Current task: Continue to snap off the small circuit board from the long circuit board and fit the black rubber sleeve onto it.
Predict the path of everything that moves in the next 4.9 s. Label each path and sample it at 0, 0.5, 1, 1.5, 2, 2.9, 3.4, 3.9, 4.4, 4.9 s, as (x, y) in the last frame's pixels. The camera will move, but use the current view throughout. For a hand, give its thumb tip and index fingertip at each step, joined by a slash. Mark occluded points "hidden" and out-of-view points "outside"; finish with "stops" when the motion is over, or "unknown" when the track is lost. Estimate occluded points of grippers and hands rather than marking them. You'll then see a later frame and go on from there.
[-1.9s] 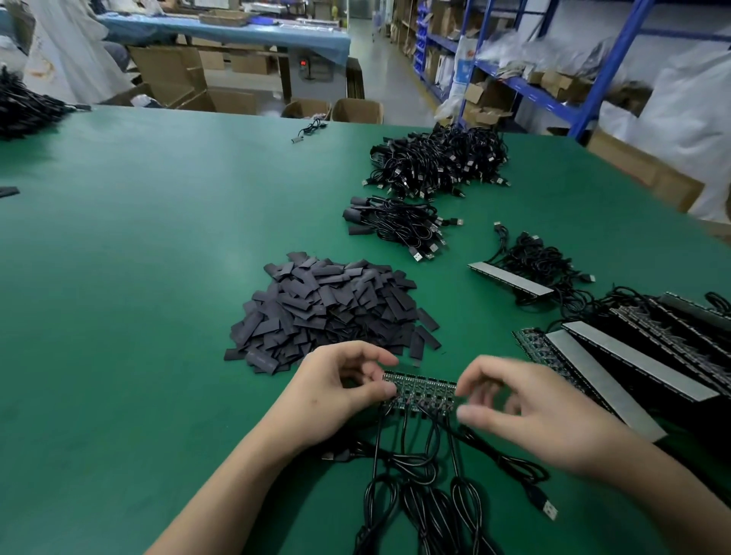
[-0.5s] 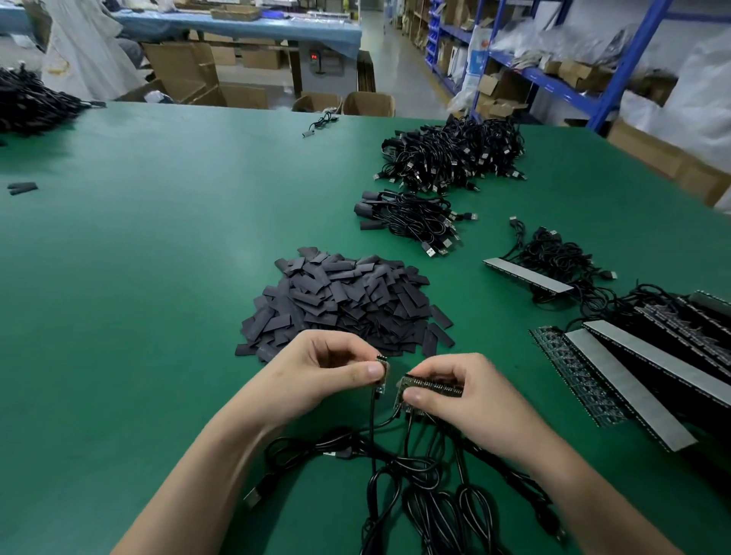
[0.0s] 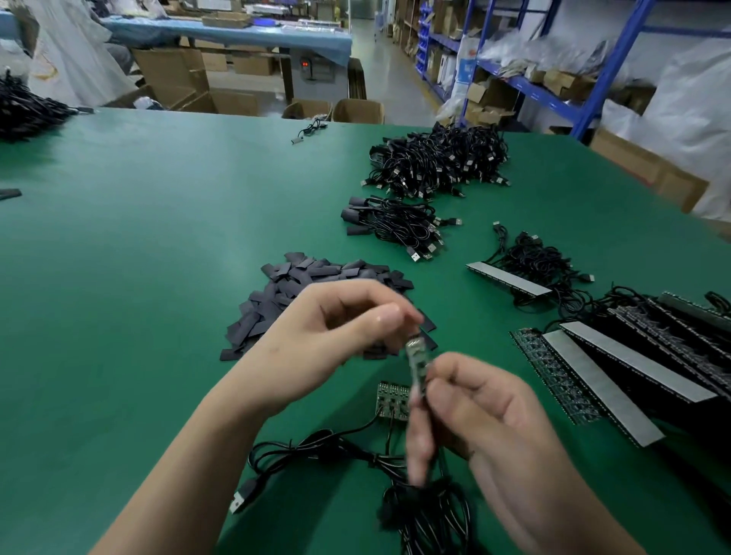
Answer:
small circuit board with USB cable: (418, 362) (454, 310) (418, 325) (415, 335) (402, 364) (403, 381) (406, 375) (406, 370) (404, 375) (406, 355)
black rubber sleeve: hidden (426, 340) (402, 352) (380, 351) (378, 357) (381, 379) (382, 371) (387, 369) (392, 374) (398, 351)
left hand: (402, 315)/(415, 324) (429, 338)/(441, 329) (396, 334)/(406, 332) (385, 360)/(386, 342) (382, 365)/(383, 349) (386, 388)/(392, 370) (389, 380)/(390, 360) (392, 372)/(391, 357) (397, 376)/(398, 361) (378, 350)/(375, 333)
right hand: (421, 405)/(412, 418) (462, 315)/(461, 336) (414, 332)/(409, 346) (425, 335)/(414, 365) (408, 366)/(418, 393) (409, 375)/(421, 395) (410, 377)/(406, 384) (412, 371)/(413, 381) (408, 377)/(413, 393) (418, 364)/(403, 380)

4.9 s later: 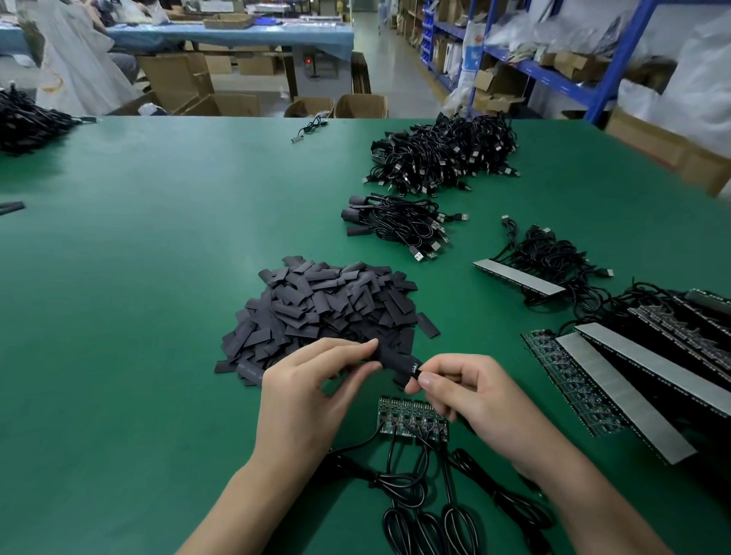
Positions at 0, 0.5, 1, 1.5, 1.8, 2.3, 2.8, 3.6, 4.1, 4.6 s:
circuit board panel with black cables: (412, 419) (412, 419) (412, 419) (408, 420) (413, 414) (410, 397) (412, 404) (410, 410) stops
small circuit board with USB cable: (405, 366) (406, 366) (382, 351) (400, 176) hidden hidden hidden hidden hidden hidden
black rubber sleeve: (396, 362) (401, 362) (378, 348) (397, 175) hidden hidden hidden hidden hidden hidden
small circuit board with USB cable: hidden hidden hidden hidden hidden (380, 398) (382, 403) (380, 410) stops
left hand: (375, 361)/(372, 343) (382, 366)/(386, 341) (361, 344)/(361, 335) (405, 426)/(382, 390) (393, 405)/(377, 402) (387, 393)/(384, 398) (389, 396)/(391, 400) (387, 402)/(390, 405) stops
right hand: (419, 376)/(403, 393) (411, 376)/(400, 391) (424, 399)/(424, 400) (439, 210)/(438, 214) (403, 179)/(402, 175) (386, 397)/(386, 395) (385, 400)/(387, 403) (384, 407)/(388, 408) (382, 410)/(389, 415) (382, 411)/(388, 415)

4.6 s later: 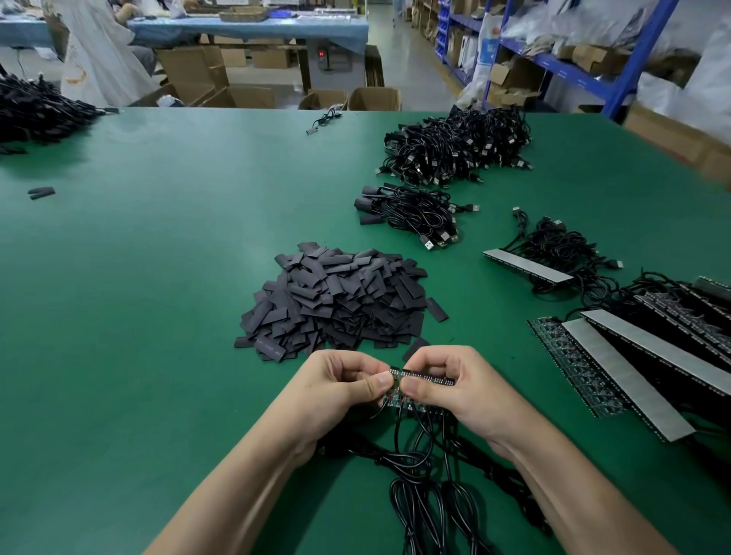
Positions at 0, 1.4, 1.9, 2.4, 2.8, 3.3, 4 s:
small circuit board with USB cable: (388, 387) (400, 336) (484, 277) (456, 319) (477, 305) (428, 323) (422, 333)
black rubber sleeve: hidden hidden hidden (417, 284) (446, 318) (405, 353) (401, 361)
left hand: (398, 378)/(399, 384) (397, 336)/(398, 330) (415, 251)/(417, 281) (420, 279)/(426, 278) (441, 311)/(440, 312) (402, 356)/(401, 355) (396, 346)/(381, 365)
right hand: (392, 384)/(398, 389) (383, 392)/(369, 355) (491, 282)/(489, 327) (463, 321)/(459, 345) (472, 313)/(472, 337) (419, 336)/(436, 357) (414, 344)/(430, 366)

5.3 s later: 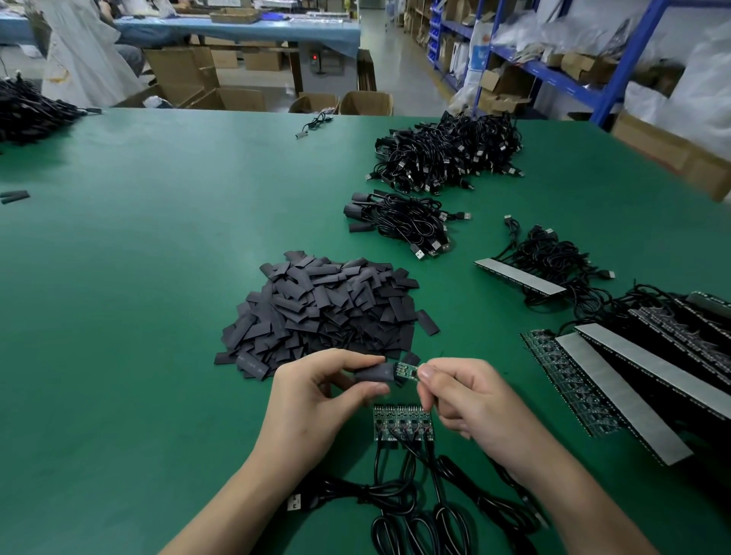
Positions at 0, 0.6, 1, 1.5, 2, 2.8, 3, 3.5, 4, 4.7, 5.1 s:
small circuit board with USB cable: (407, 372) (418, 359) (414, 364) (406, 372) (407, 379) (402, 394) (408, 385) (401, 390) (400, 395) (401, 378) (405, 364)
black rubber sleeve: (377, 372) (392, 371) (390, 384) (378, 370) (383, 378) (392, 394) (388, 384) (391, 390) (392, 395) (394, 374) (400, 361)
left hand: (387, 387)/(384, 361) (376, 369)/(380, 366) (402, 395)/(399, 371) (383, 379)/(382, 361) (385, 389)/(382, 370) (397, 399)/(395, 379) (391, 392)/(389, 374) (396, 396)/(391, 376) (396, 398)/(392, 381) (389, 381)/(380, 353) (376, 370)/(381, 338)
right hand: (421, 365)/(427, 411) (412, 374)/(413, 395) (406, 384)/(400, 391) (419, 368)/(422, 411) (416, 371)/(422, 415) (409, 382)/(411, 423) (417, 380)/(413, 412) (416, 392)/(415, 419) (413, 397)/(416, 422) (419, 382)/(414, 404) (421, 377)/(413, 394)

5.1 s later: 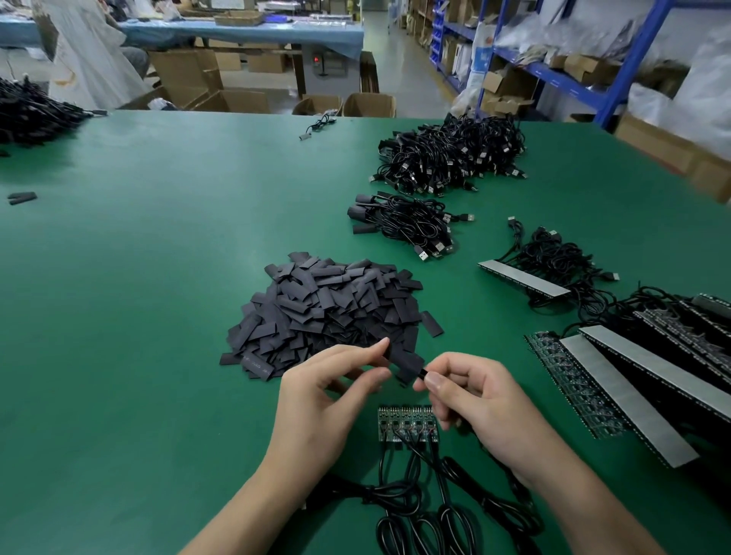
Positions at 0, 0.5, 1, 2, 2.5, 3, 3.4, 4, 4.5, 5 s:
circuit board panel with black cables: (408, 423) (408, 423) (408, 423) (407, 418) (410, 401) (406, 405) (411, 404) (368, 447) stops
small circuit board with USB cable: (410, 365) (412, 364) (381, 357) hidden hidden hidden hidden hidden hidden hidden
black rubber sleeve: (405, 362) (408, 361) (378, 355) hidden hidden hidden hidden hidden hidden hidden
small circuit board with USB cable: hidden hidden hidden hidden (384, 404) (381, 409) (384, 400) (497, 380) (477, 307) (435, 356)
left hand: (382, 371)/(387, 339) (385, 372)/(394, 334) (360, 353)/(356, 348) (392, 424)/(394, 399) (390, 408)/(390, 392) (386, 392)/(385, 397) (386, 393)/(380, 392) (409, 366)/(417, 355) (426, 365)/(422, 351) (399, 374)/(410, 379)
right hand: (426, 378)/(418, 395) (419, 375)/(413, 394) (424, 412)/(421, 401) (398, 226)/(396, 219) (386, 399)/(392, 399) (382, 402)/(385, 403) (391, 406)/(381, 383) (459, 395)/(435, 383) (472, 315)/(471, 345) (423, 364)/(424, 376)

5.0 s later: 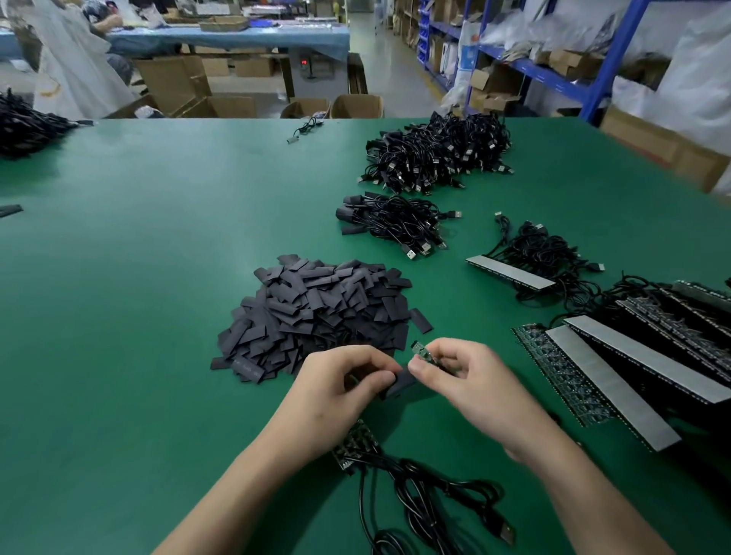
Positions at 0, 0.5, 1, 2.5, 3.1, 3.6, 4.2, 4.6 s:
small circuit board with USB cable: (423, 352) (412, 350) (404, 369) (401, 386) (400, 379) (396, 383) (393, 359) (395, 360)
black rubber sleeve: (399, 383) (383, 368) (379, 366) (387, 384) (386, 379) (389, 383) (388, 355) (393, 358)
left hand: (388, 371)/(399, 376) (392, 375)/(390, 355) (385, 375)/(384, 358) (400, 394)/(397, 373) (394, 383)/(393, 365) (398, 380)/(394, 368) (384, 362)/(378, 333) (379, 352)/(380, 340)
right hand: (410, 360)/(413, 372) (417, 354)/(409, 377) (416, 369)/(414, 400) (407, 378)/(408, 411) (410, 376)/(408, 391) (408, 379)/(404, 397) (410, 370)/(403, 384) (404, 379)/(402, 385)

